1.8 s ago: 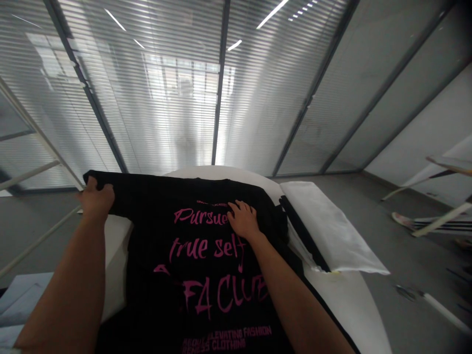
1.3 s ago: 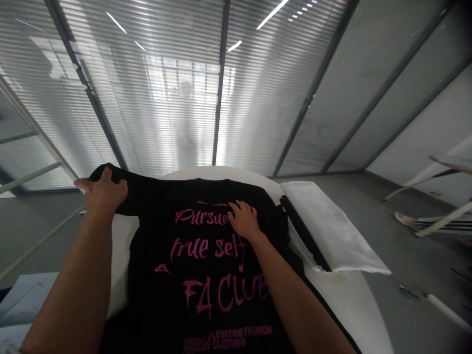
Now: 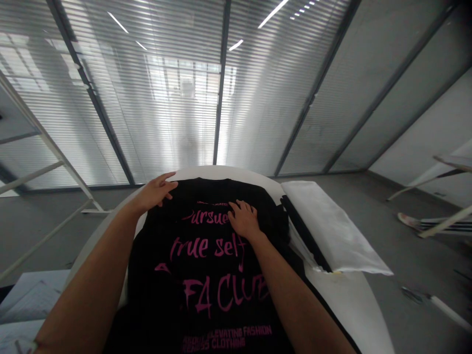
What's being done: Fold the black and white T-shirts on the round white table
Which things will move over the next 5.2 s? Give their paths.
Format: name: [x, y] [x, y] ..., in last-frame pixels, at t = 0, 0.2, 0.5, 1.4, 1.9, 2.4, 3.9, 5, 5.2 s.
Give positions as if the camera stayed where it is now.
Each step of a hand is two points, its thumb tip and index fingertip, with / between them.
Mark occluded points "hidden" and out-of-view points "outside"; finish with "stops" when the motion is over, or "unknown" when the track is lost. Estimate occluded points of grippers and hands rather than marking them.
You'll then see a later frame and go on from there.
left hand: [179, 189]/[176, 178] [168, 218]/[167, 199] [159, 222]/[164, 201] [149, 221]/[159, 207] [142, 227]/[156, 209] [150, 211]/[152, 195] [191, 203]/[188, 192] unknown
right hand: [230, 212]/[230, 203] [230, 212]/[230, 203] [230, 212]/[230, 203] [230, 211]/[230, 203] [230, 212]/[230, 203] [230, 211]/[230, 203] [230, 211]/[227, 203] [269, 209]/[268, 206] [265, 210]/[268, 211]

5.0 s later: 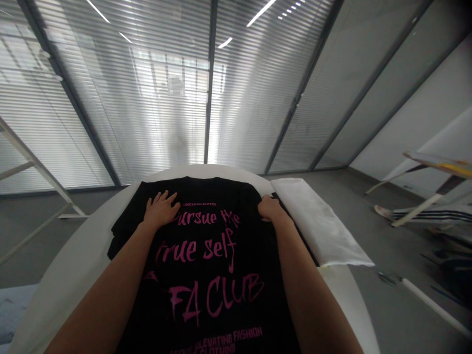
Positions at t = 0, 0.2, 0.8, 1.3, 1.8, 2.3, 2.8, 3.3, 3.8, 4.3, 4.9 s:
right hand: [259, 207]/[258, 204] [255, 209]/[259, 209] [290, 176]/[288, 168] [283, 193]/[303, 192] [302, 178]/[303, 176] [299, 183]/[303, 173] [297, 186]/[296, 181] [290, 181]/[292, 186] [250, 183]/[254, 190] [236, 202]/[233, 191] [236, 204]/[231, 192]

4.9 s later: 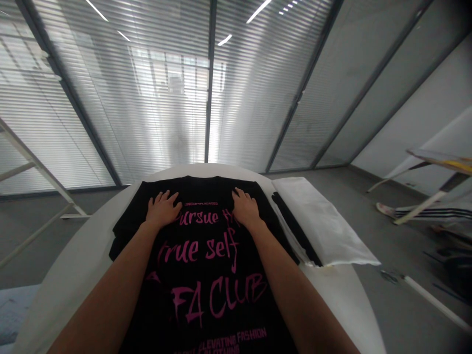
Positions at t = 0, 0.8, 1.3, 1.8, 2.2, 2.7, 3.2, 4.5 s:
right hand: [237, 204]/[233, 191] [229, 205]/[232, 195] [230, 203]/[229, 196] [229, 204]/[230, 195] [252, 196]/[253, 193] [255, 205]/[259, 207] unknown

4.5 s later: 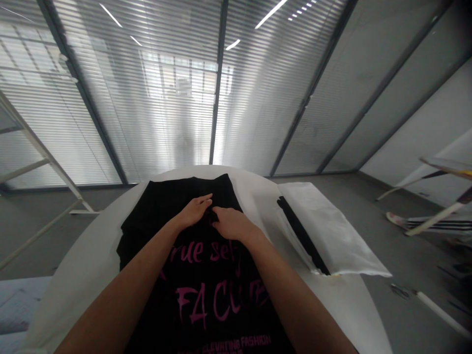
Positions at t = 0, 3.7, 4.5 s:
black T-shirt with pink lettering: [206, 271] [192, 265] [226, 248]
left hand: [212, 200]/[214, 195] [164, 206]/[163, 203] [209, 215]/[211, 200]
right hand: [216, 222]/[215, 216] [219, 230]/[210, 220] [254, 215]/[250, 207]

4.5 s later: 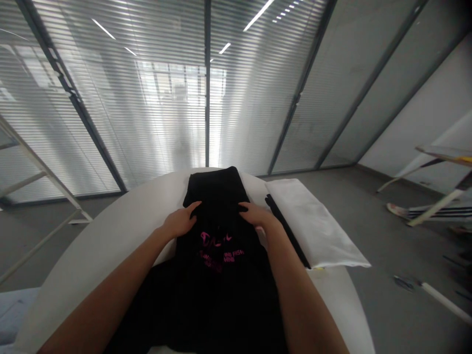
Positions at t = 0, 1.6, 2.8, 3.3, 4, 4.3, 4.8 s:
black T-shirt with pink lettering: [214, 248] [204, 239] [206, 241] [201, 245] [203, 247] [206, 253] [201, 260]
left hand: [196, 216]/[199, 202] [171, 223]/[177, 213] [166, 238]/[165, 227] [178, 243]/[174, 236] [199, 302]/[200, 302] [185, 313]/[181, 317] [201, 245]/[207, 257]
right hand: [241, 213]/[237, 206] [244, 216]/[239, 198] [255, 246]/[257, 225] [242, 276]/[231, 239] [265, 253]/[252, 226] [296, 244]/[278, 216] [249, 301]/[228, 272]

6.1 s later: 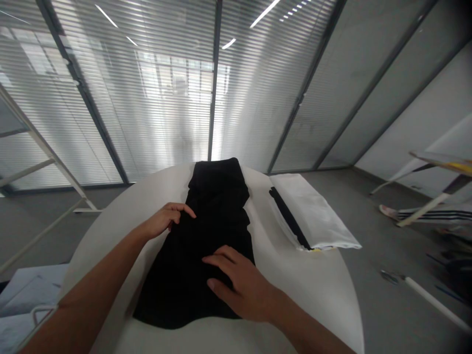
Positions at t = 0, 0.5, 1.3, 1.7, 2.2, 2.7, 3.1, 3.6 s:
left hand: [178, 223]/[194, 218] [191, 215]/[198, 209] [193, 212]/[196, 203] [185, 216]/[191, 212] [190, 221]/[176, 231] [183, 247]/[188, 242] [190, 226]/[199, 212] [165, 244]/[183, 223]
right hand: [214, 284]/[203, 260] [214, 288]/[210, 285] [221, 314]/[210, 311] [224, 313]/[211, 309] [237, 244]/[246, 256] [257, 312]/[229, 253] [253, 257]/[239, 226] [279, 304]/[251, 285]

